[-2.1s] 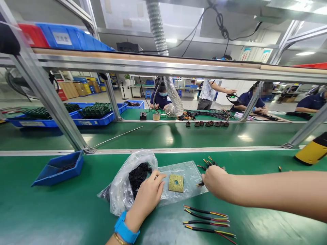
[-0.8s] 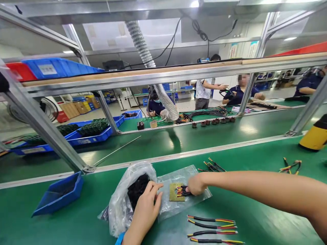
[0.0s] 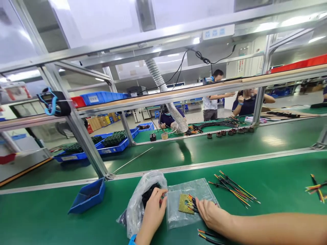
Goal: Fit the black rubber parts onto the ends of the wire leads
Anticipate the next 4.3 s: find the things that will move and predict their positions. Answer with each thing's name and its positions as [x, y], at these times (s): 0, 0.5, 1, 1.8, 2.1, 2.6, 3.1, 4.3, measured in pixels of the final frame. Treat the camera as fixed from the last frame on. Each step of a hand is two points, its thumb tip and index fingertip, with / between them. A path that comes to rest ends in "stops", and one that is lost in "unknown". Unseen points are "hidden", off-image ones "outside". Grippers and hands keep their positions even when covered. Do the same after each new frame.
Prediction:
bunch of black wire leads with red and yellow ends: [196, 206] [195, 205] [210, 203] [218, 189] [221, 205] [224, 207] [226, 209] [221, 216]
small black rubber part: hidden hidden hidden [189, 195] [195, 201] [200, 202] [202, 203] [210, 216]
left hand: [165, 196]/[169, 193] [152, 193]/[156, 192] [159, 201]/[163, 197] [190, 191]/[189, 188] [193, 201]/[193, 197] [201, 201]/[198, 205] [204, 202]/[200, 207] [215, 220]/[209, 217]
right hand: [208, 211]/[196, 203] [195, 198]/[202, 209] [211, 201]/[216, 217] [211, 190]/[214, 199] [210, 208]/[214, 213] [214, 207]/[225, 218] [215, 208]/[224, 217] [212, 217]/[215, 228]

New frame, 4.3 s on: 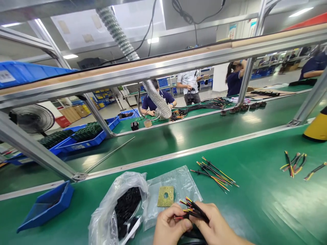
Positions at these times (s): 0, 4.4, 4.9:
bunch of black wire leads with red and yellow ends: [198, 213] [192, 218] [195, 226]
right hand: [188, 216]/[191, 226] [195, 214]/[192, 213] [194, 218]/[191, 219]

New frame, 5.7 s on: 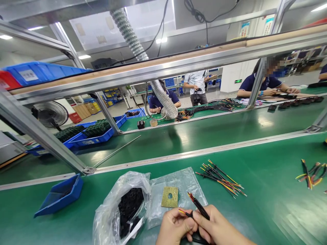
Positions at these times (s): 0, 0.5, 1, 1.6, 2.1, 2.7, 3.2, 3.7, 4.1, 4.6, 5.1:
bunch of black wire leads with red and yellow ends: [201, 211] [202, 213] [213, 181] [207, 183] [210, 203] [209, 214] [207, 223] [203, 229] [208, 226] [203, 206] [213, 174]
small black rubber part: hidden hidden hidden [164, 195] [182, 198] [182, 200] [187, 204] [187, 206] [193, 214] [191, 207] hidden
left hand: [194, 219]/[193, 216] [195, 217]/[193, 216] [166, 208]/[171, 200] [163, 197]/[161, 192] [183, 198]/[184, 194] [184, 200]/[183, 196] [185, 204]/[187, 199] [189, 209]/[186, 200] [199, 221]/[192, 215] [196, 211]/[193, 206] unknown
right hand: [193, 210]/[198, 235] [194, 210]/[197, 229] [211, 184]/[207, 182] [204, 182]/[206, 193] [200, 204]/[209, 214] [201, 210]/[201, 213] [204, 211]/[198, 209] [208, 223]/[197, 209] [202, 219]/[202, 228] [194, 203]/[201, 224] [207, 172]/[206, 183]

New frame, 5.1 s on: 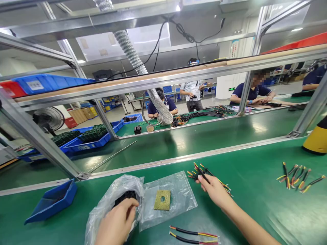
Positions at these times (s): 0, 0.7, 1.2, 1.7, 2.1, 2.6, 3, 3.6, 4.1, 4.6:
bunch of black wire leads with red and yellow ends: [202, 176] [188, 201] [197, 205] [192, 230] [191, 218] [192, 216] [189, 207] [188, 207] [189, 202] [187, 204]
small black rubber part: hidden hidden [173, 202] [172, 204] [172, 208] [181, 214] [179, 209] [180, 211] [181, 206] [181, 208]
right hand: [197, 174]/[197, 185] [185, 200]/[188, 207] [185, 205]/[191, 214] [188, 215]/[187, 218] [192, 218]/[188, 218] [193, 222]/[191, 224] [181, 209]/[184, 222] [182, 206]/[186, 231] [184, 204]/[188, 225] [184, 203]/[187, 219]

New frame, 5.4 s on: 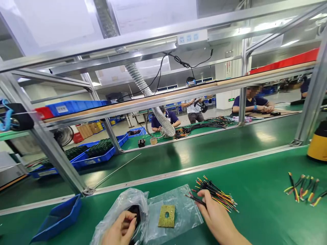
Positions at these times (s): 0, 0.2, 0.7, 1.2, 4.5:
bunch of black wire leads with red and yellow ends: [199, 200] [194, 213] [199, 222] [199, 223] [197, 224]
small black rubber part: hidden [154, 207] [176, 210] [180, 215] [188, 223]
left hand: [137, 218]/[137, 220] [158, 209]/[154, 203] [178, 212]/[174, 206] [182, 217]/[181, 214] [186, 222]/[190, 220]
right hand: [199, 200]/[198, 198] [193, 213]/[194, 216] [194, 220]/[191, 226] [194, 223]/[193, 234] [189, 222]/[192, 237]

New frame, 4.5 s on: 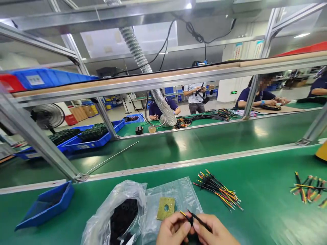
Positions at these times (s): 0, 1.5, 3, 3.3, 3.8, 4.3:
bunch of black wire leads with red and yellow ends: [200, 222] [200, 230] [196, 222] [195, 224] [195, 233] [198, 219]
small black rubber part: hidden hidden [183, 218] [184, 220] [190, 230] [191, 215]
right hand: [192, 220]/[194, 234] [192, 225]/[187, 224] [200, 226]/[191, 217] [200, 231]/[192, 220] [194, 230]/[194, 244] [192, 213]/[199, 233]

